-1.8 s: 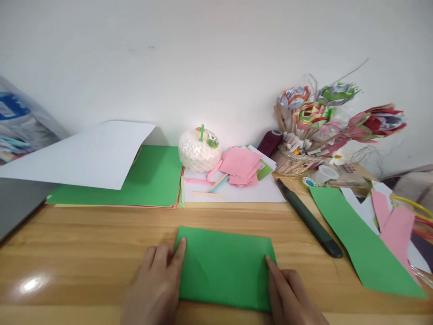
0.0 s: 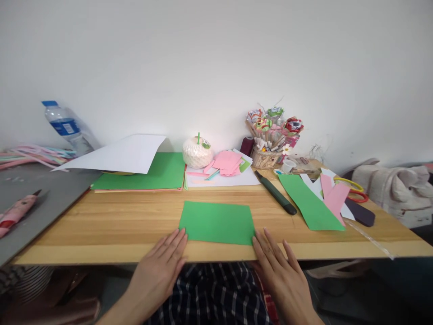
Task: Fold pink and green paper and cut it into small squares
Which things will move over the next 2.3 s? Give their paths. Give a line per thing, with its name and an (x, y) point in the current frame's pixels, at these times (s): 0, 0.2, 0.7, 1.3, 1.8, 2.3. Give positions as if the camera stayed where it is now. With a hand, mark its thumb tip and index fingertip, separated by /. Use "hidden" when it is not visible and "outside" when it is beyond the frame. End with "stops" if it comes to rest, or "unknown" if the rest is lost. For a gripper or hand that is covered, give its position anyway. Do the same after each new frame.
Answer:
folded green paper: (216, 223) (217, 224) (213, 232) (212, 224) (216, 222) (212, 226)
left hand: (184, 257)/(191, 237) (183, 262)/(187, 238) (164, 252)/(171, 249) (231, 280)/(235, 273) (202, 237)/(211, 236) (192, 234)/(210, 226)
right hand: (258, 258)/(252, 238) (262, 258)/(253, 240) (281, 235)/(274, 219) (244, 225)/(234, 209) (234, 234)/(223, 228) (231, 218)/(228, 208)

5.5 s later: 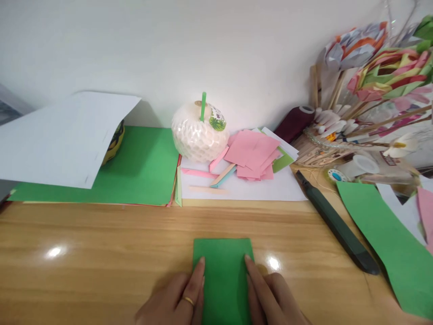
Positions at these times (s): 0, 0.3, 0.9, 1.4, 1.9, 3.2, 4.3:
folded green paper: hidden (224, 285) (226, 276) (222, 278) (225, 285) (223, 301) outside

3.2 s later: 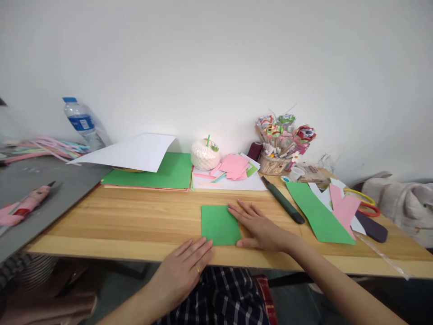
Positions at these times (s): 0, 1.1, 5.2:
folded green paper: (221, 225) (223, 248) hidden
left hand: (202, 264)/(215, 251) (209, 281)/(214, 250) unknown
right hand: (237, 246)/(229, 209) (253, 262)/(233, 241) unknown

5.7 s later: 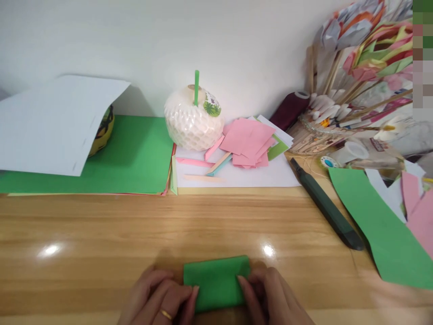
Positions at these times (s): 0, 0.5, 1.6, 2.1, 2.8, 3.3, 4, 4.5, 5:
folded green paper: hidden (216, 283) (224, 295) (218, 305) (222, 312) (216, 304) outside (220, 319) (220, 318)
dark green utility knife: (326, 205) (326, 205) (326, 205) (326, 205) (326, 205) (326, 205) (322, 199) outside outside

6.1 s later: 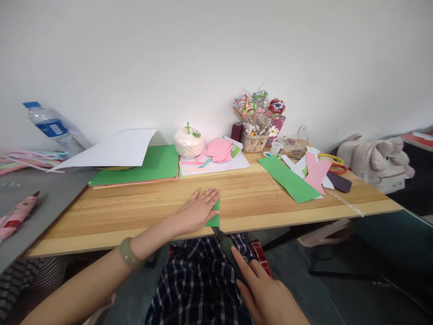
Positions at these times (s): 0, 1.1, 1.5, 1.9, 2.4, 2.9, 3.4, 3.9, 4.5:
folded green paper: (214, 213) (215, 209) (216, 207) (216, 208) (217, 208) (217, 207) (216, 206) (216, 205) (210, 200)
dark green utility knife: (231, 253) (239, 239) (237, 237) (234, 228) (234, 221) (232, 213) (230, 205) (241, 188) (253, 193)
right hand: (244, 280)/(232, 247) (255, 264)/(239, 236) (251, 258)/(238, 232) (244, 246)/(235, 222) (241, 237)/(234, 216) (238, 227)/(233, 207) (236, 217)/(231, 199) (246, 202)/(244, 187) (256, 204)/(253, 188)

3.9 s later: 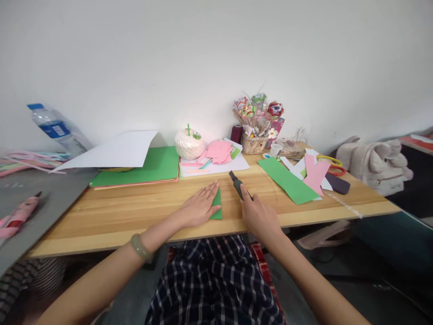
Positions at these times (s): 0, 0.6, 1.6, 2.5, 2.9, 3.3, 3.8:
folded green paper: (216, 205) (210, 200) (203, 212) stops
dark green utility knife: (240, 189) (252, 193) (231, 241) (227, 241) (228, 241) (229, 238) (228, 235)
left hand: (221, 207)/(220, 185) (201, 204)/(212, 191) (189, 202)/(209, 209) (207, 214)/(208, 198) (207, 214)/(208, 198) unknown
right hand: (245, 203)/(244, 188) (255, 205)/(252, 188) (247, 254)/(230, 233) (244, 258)/(229, 234) (245, 259)/(231, 236) (247, 255)/(230, 231) (244, 252)/(228, 227)

